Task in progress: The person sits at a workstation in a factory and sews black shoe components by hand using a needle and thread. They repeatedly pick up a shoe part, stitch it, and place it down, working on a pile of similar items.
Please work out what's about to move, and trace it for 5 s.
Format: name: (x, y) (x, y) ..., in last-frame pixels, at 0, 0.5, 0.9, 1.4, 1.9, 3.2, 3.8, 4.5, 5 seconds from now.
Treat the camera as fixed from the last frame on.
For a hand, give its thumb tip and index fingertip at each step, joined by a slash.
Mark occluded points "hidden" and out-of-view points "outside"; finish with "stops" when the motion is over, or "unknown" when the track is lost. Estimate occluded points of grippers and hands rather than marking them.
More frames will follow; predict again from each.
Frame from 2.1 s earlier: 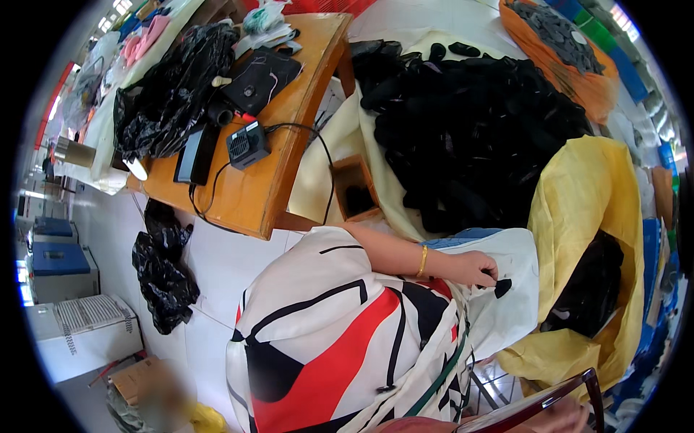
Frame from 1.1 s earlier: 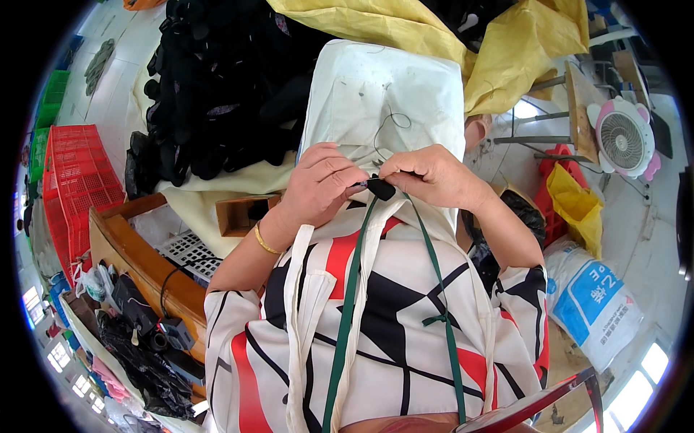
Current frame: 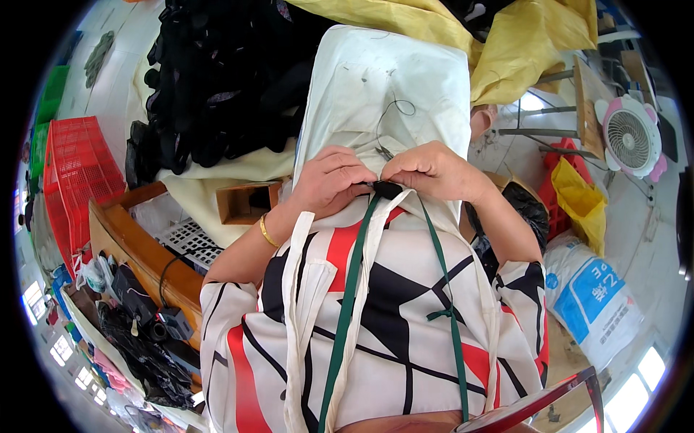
small black fabric bow: (384, 188) (390, 192) (387, 192) (381, 175) (368, 142) (359, 129) (401, 101) (411, 84) (432, 84)
black cloth shoe: hidden hidden hidden hidden hidden hidden hidden (282, 90) (330, 132)
sewing needle with black thread: (380, 179) (383, 183) (380, 183) (379, 164) (378, 145) (491, 99) hidden hidden hidden
left hand: (370, 189)/(372, 176) (374, 193)/(377, 180) (373, 194)/(374, 181) (369, 185)/(370, 172) (377, 153)/(375, 141) (354, 133)/(349, 129) (260, 92)/(257, 93) (277, 112)/(278, 101) (347, 121)/(348, 112)
right hand: (395, 178)/(388, 177) (403, 185)/(387, 184) (396, 184)/(383, 185) (390, 163)/(381, 166) (382, 146)/(381, 136) (513, 93)/(515, 89) (411, 101)/(410, 98) (415, 102)/(417, 88) (440, 89)/(437, 86)

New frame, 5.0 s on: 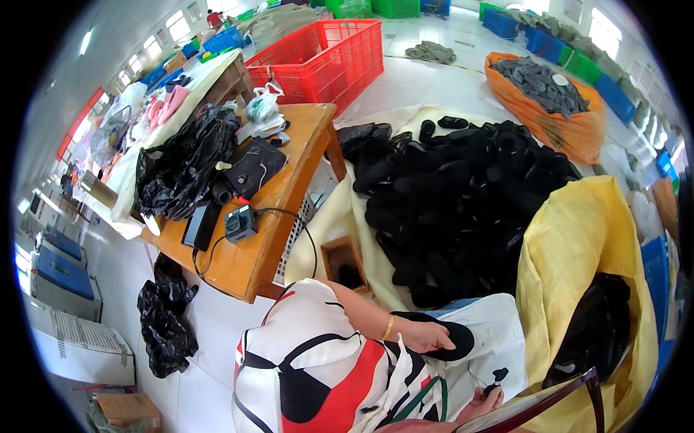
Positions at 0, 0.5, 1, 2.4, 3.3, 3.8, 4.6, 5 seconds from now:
black cloth shoe: (439, 337) (453, 337) (452, 341) (454, 344) (452, 343) (451, 343) (446, 337) (499, 346)
sewing needle with black thread: hidden hidden outside (461, 357) (460, 355) (459, 355) (471, 361) (501, 422)
left hand: (452, 346)/(456, 342) (471, 344)/(471, 347) (468, 342)/(468, 343) (465, 352)/(467, 350) (464, 348)/(466, 346) (464, 347)/(465, 346) (457, 366)/(448, 362) (477, 367)/(484, 355)
right hand: (496, 388)/(496, 384) (451, 358)/(456, 352) outside (460, 363)/(456, 361) (458, 361)/(458, 359) (456, 361)/(460, 358) (479, 362)/(477, 363) outside

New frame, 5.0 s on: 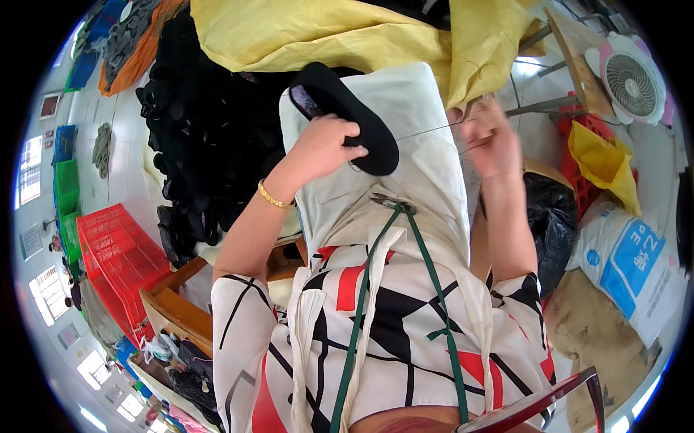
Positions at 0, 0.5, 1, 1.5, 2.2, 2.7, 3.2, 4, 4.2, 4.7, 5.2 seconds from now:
small black fabric bow: hidden (363, 170) (362, 179) (364, 183) (364, 183) (371, 185) (377, 186) (381, 180) (378, 181) (378, 193) (376, 199)
black cloth shoe: (345, 117) (370, 148) stops
sewing needle with black thread: (466, 121) (540, 156) (540, 146) (375, 176) (374, 179) (381, 184) (387, 184) (379, 184) (375, 178) (382, 164) (582, 120)
left hand: (363, 155)/(349, 143) (380, 171)/(368, 159) (367, 178)/(366, 176) (357, 173)/(364, 175) (358, 175)/(365, 175) (374, 183)/(373, 179) (378, 184)/(378, 179) (380, 185)/(381, 183) (382, 188)/(382, 186) (382, 195)/(378, 188) (381, 202)/(377, 194)
right hand: (492, 106)/(492, 119) (563, 149)/(559, 153) (553, 145)/(554, 142) (388, 186)/(383, 181) (385, 185)/(380, 181) (387, 187)/(385, 190) (391, 188)/(391, 190) (381, 182)/(384, 174) (381, 180)/(384, 171) (391, 158)/(387, 165) (611, 119)/(606, 133)

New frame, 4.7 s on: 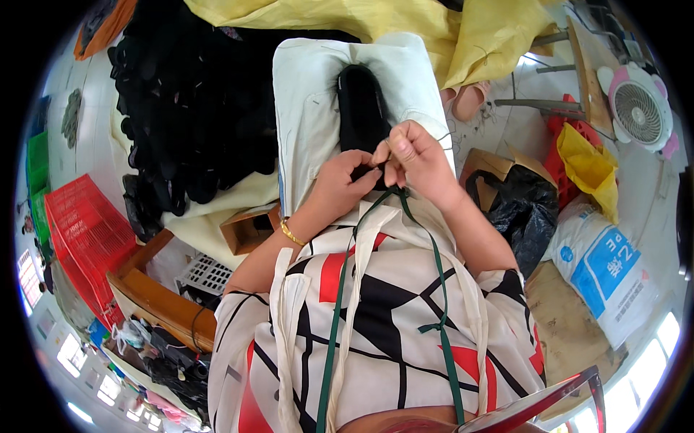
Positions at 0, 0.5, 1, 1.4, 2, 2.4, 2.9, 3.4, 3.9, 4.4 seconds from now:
small black fabric bow: (371, 172) (368, 178) (365, 173) (350, 180) (357, 187) (358, 185) (362, 182) (363, 183) (359, 184) (349, 190)
sewing needle with black thread: (385, 143) (591, 134) (379, 132) (367, 131) (386, 155) (378, 161) (365, 169) (365, 170) (361, 172) (350, 170)
left hand: (376, 174)/(371, 166) (373, 181)/(369, 173) (368, 174)/(367, 166) (355, 184)/(358, 176) (350, 191)/(358, 181) stops
right hand: (396, 138)/(390, 145) (620, 142)/(612, 153) (396, 142)/(393, 127) (369, 161)/(366, 144) (386, 165)/(382, 144) (383, 172)/(377, 155) (382, 176)/(376, 172) (385, 178)/(374, 172) (378, 174)/(370, 170) (358, 167)/(364, 159)

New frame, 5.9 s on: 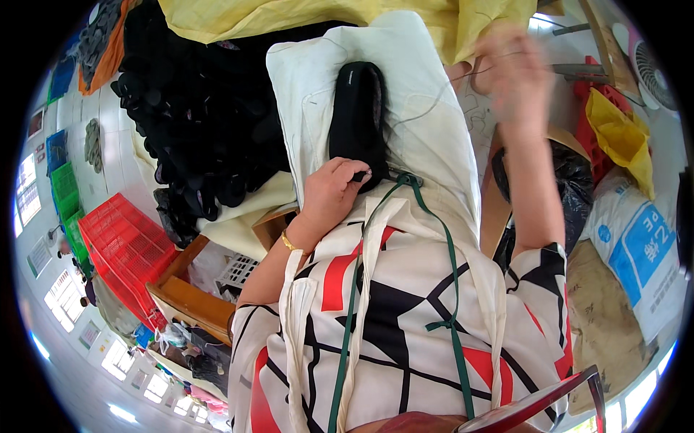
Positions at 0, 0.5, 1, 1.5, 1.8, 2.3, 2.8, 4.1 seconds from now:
sewing needle with black thread: (479, 60) (373, 170) (372, 170) (365, 165) (361, 164) (354, 161) (433, 60) (372, 123)
left hand: (362, 178)/(364, 168) (358, 178)/(357, 173) (357, 176)/(356, 173) (354, 179)/(355, 170) (357, 184)/(358, 169) (356, 187)/(364, 171) (356, 185)/(363, 168) (378, 179)/(370, 171)
right hand: (498, 47)/(490, 37) (389, 176)/(382, 170) (387, 179)/(384, 173) (375, 183)/(381, 168) (370, 167)/(375, 159) (359, 158)/(361, 153) (487, 26)/(475, 47) (375, 128)/(384, 132)

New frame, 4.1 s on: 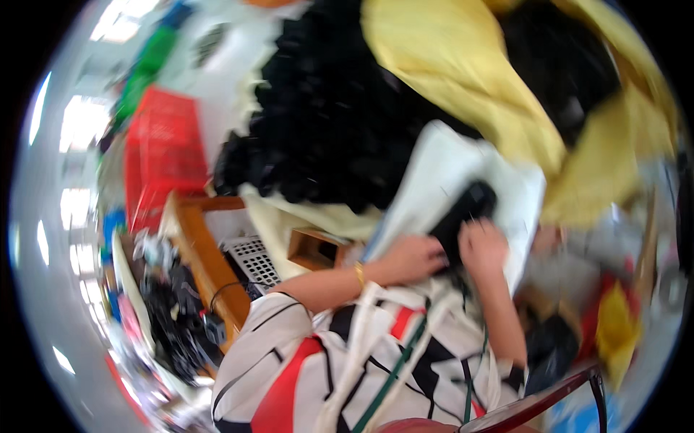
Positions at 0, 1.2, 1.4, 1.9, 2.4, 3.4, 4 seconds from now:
small black fabric bow: hidden (426, 176) (426, 176) (423, 181) (429, 193) (426, 186) (420, 182)
black cloth shoe: (461, 224) (427, 213) (427, 213) (426, 210) stops
sewing needle with black thread: (466, 223) (517, 228) (509, 226) (460, 179) (468, 176) (469, 183) (475, 188)
left hand: (444, 264)/(440, 255) (423, 153)/(430, 154) (427, 152)/(432, 151) (416, 179)/(403, 180) (422, 193)/(418, 182) (422, 172)/(418, 179) (417, 167)/(415, 170)
right hand: (466, 228)/(470, 234) (519, 233)/(523, 235) (512, 229)/(514, 225) (444, 175)/(449, 168) (435, 197)/(440, 187) (464, 189)/(478, 195) (500, 173)/(497, 198)

